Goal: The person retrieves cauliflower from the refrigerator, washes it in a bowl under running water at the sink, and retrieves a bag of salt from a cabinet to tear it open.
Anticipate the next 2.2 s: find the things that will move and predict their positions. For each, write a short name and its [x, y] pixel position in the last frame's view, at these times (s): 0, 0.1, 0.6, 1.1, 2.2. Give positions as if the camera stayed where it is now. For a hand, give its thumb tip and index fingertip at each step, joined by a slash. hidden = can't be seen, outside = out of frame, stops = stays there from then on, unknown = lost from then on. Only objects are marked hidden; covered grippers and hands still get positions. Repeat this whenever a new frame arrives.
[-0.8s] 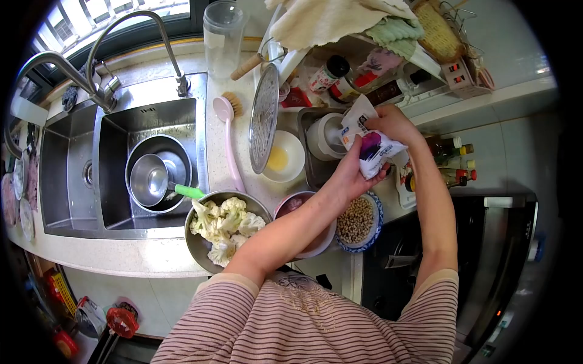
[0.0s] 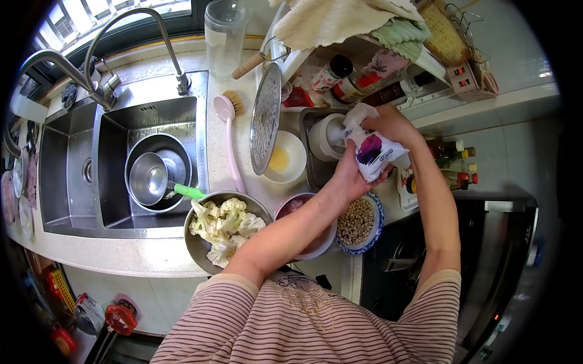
right hand: [365, 124]/[365, 124] [364, 124]/[367, 122] [360, 123]/[367, 124] [358, 117]/[368, 121] [366, 112]/[375, 120]

